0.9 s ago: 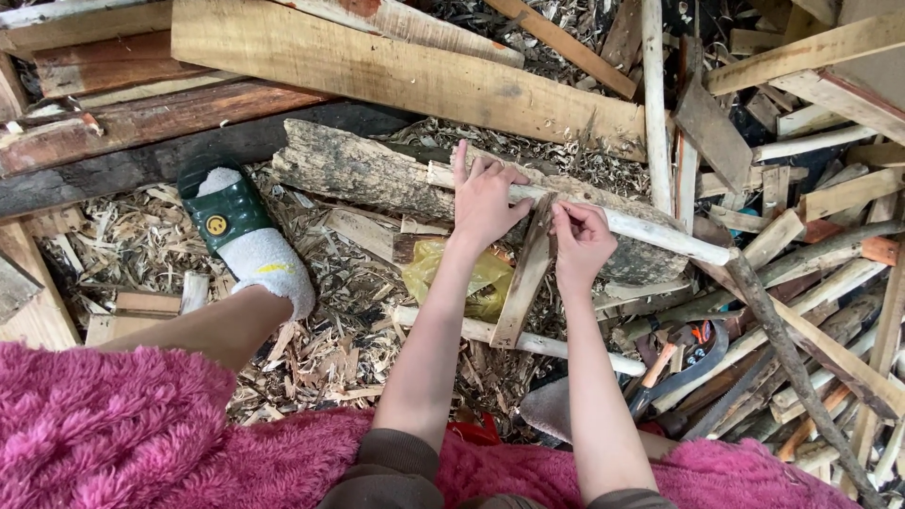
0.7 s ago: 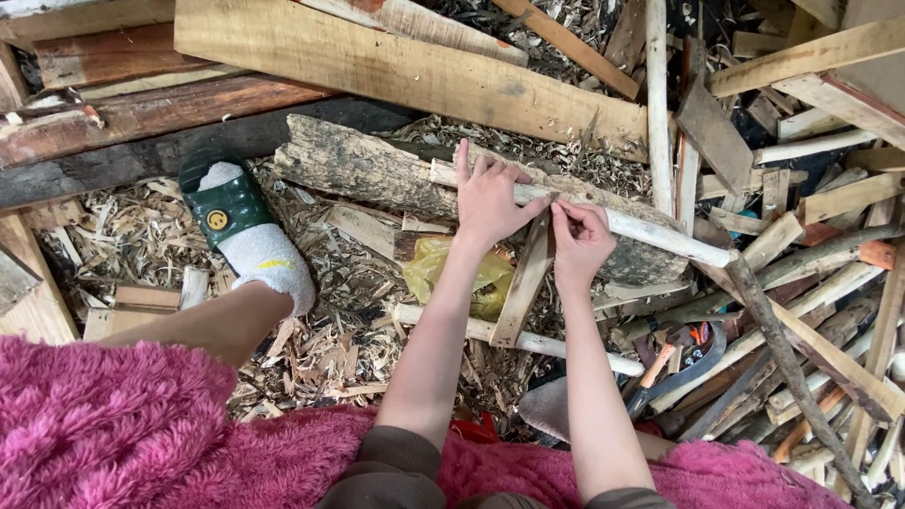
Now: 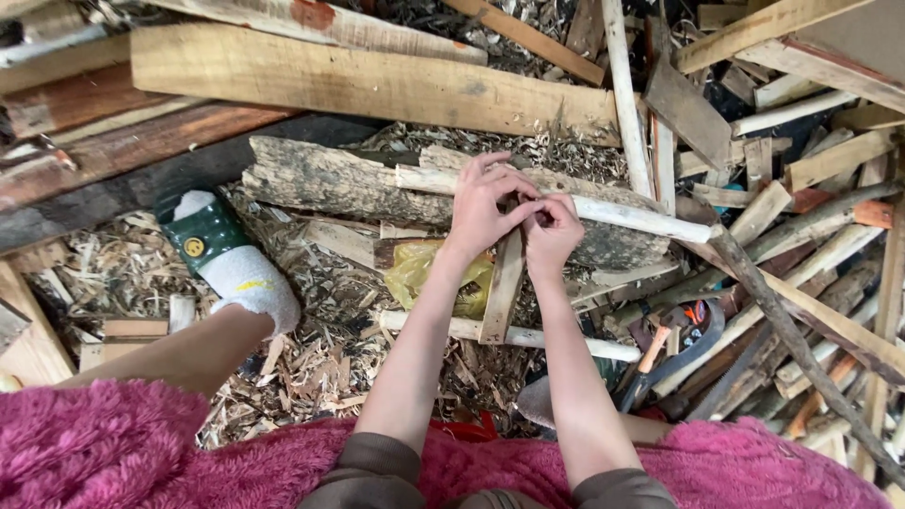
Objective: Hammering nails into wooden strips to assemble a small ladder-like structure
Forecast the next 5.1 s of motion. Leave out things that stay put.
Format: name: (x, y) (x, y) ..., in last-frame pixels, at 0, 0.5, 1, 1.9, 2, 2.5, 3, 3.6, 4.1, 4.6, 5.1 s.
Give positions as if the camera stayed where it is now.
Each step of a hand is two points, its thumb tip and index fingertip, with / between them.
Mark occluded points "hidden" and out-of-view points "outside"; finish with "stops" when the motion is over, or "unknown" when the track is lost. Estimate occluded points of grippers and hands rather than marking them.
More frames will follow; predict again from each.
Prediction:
claw hammer: (645, 362) (645, 362) (645, 362) (675, 337) (682, 336) (744, 398) outside (609, 310) (577, 282) (546, 278) (536, 283)
small metal nail: (539, 204) (526, 200) (533, 199) (530, 203) (529, 203) (523, 182) (533, 190) (529, 208) (537, 204) stops
left hand: (539, 209)/(535, 197) (530, 194)/(523, 188) (532, 204)/(524, 196) (528, 207)/(513, 198) (530, 205)/(515, 196) (522, 187)/(513, 184) (537, 193)/(529, 188) (534, 209)/(525, 203) stops
right hand: (527, 198)/(526, 205) (523, 202)/(527, 202) (629, 224)/(620, 198) (645, 331)/(665, 325) (655, 338)/(675, 329) (830, 402)/(855, 378) outside (580, 277)/(581, 268) (566, 243)/(569, 238) (540, 246)/(564, 226) (533, 240)/(553, 230)

